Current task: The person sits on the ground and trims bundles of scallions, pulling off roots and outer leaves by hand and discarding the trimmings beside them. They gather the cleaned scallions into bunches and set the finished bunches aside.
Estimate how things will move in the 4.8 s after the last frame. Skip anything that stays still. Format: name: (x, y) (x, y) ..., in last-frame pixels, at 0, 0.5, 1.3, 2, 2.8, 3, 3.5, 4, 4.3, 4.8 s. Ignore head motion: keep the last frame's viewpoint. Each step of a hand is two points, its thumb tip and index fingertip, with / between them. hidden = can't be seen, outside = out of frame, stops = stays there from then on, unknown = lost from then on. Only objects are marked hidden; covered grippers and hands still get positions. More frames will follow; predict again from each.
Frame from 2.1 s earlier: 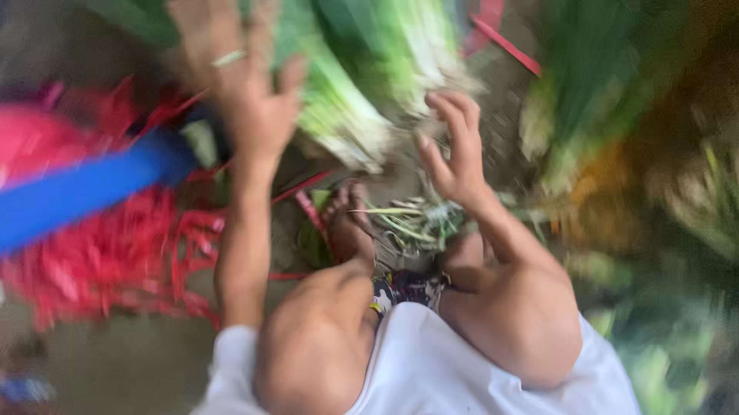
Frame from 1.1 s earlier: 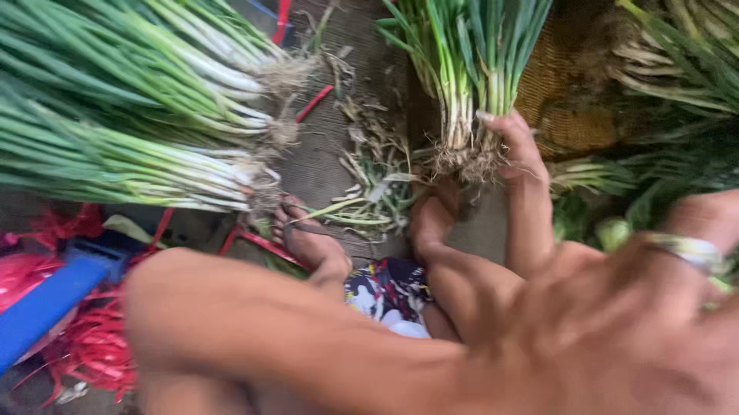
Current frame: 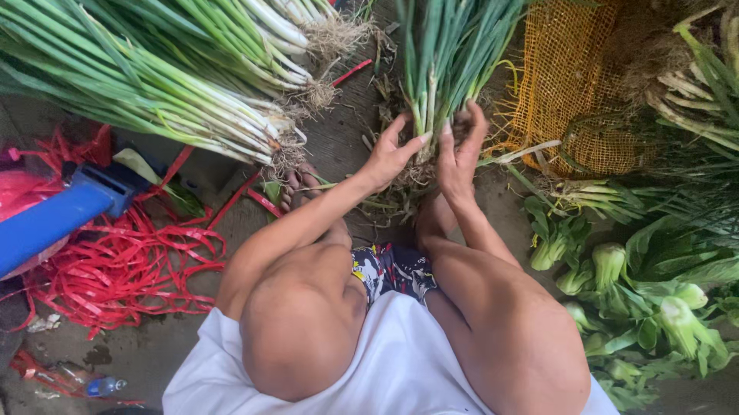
bunch of scallions with blue-green leaves: (441, 86) (450, 75) (444, 73) (436, 76) (445, 70) (452, 65) (449, 76) (439, 68) (451, 74) (437, 65)
left hand: (426, 137)/(424, 110) (428, 140)/(428, 112) (424, 127)/(427, 104) (418, 105)/(429, 93) (440, 96)/(434, 72) (442, 118)/(444, 89) (436, 112)/(444, 95) (435, 93)/(436, 77) (436, 100)/(447, 85) (433, 90)/(435, 68)
right hand: (446, 126)/(469, 102) (460, 93)/(466, 85) (435, 299)/(434, 261) (416, 299)/(416, 268) (387, 189)/(391, 149) (447, 88)/(463, 56) (453, 114)/(457, 113) (420, 294)/(406, 263) (420, 296)/(409, 266) (414, 301)/(406, 267)

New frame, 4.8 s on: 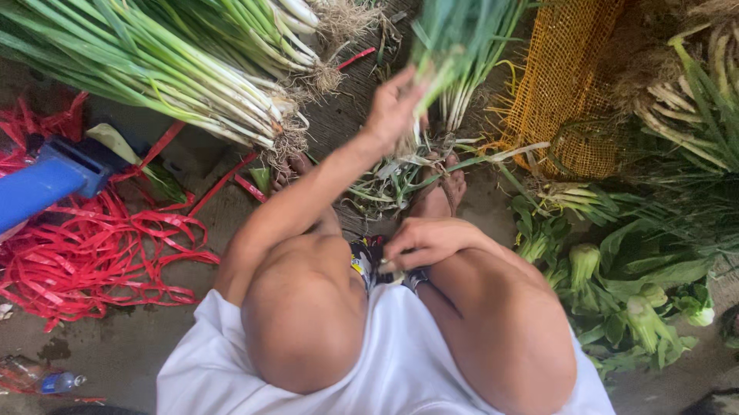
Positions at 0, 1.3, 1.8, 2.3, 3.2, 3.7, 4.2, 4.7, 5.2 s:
bunch of scallions with blue-green leaves: (436, 63) (432, 95) (437, 98) (440, 94) (438, 98) (433, 99) (431, 92) (428, 99) (436, 106)
left hand: (429, 88)/(431, 67) (428, 136)/(423, 105) (424, 144)/(418, 102) (430, 139)/(436, 118) (415, 117)/(424, 105) (418, 126)/(428, 120) (408, 119)/(419, 114) (393, 92)/(423, 103) (389, 133)/(414, 107)
right hand: (417, 294)/(411, 261) (424, 290)/(428, 260) (431, 293)/(434, 268) (420, 297)/(415, 258) (418, 160)/(429, 133) (450, 114)/(455, 92) (411, 147)/(415, 132) (483, 169)/(502, 140) (421, 137)/(430, 124)

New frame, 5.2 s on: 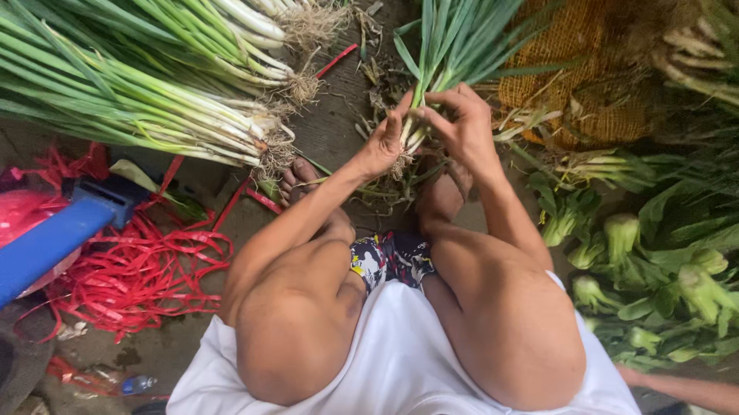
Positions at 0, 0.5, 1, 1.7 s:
bunch of scallions with blue-green leaves: (436, 81) (428, 88) (362, 59) (372, 67)
small bunch of thin scallions: hidden hidden (447, 50) (511, 44)
left hand: (389, 118)/(415, 86) (405, 111)/(428, 125) (395, 74)/(398, 66) (398, 80)/(403, 71)
right hand: (425, 117)/(433, 102) (413, 150)/(412, 139) (435, 132)/(464, 107) (514, 81)/(520, 67)

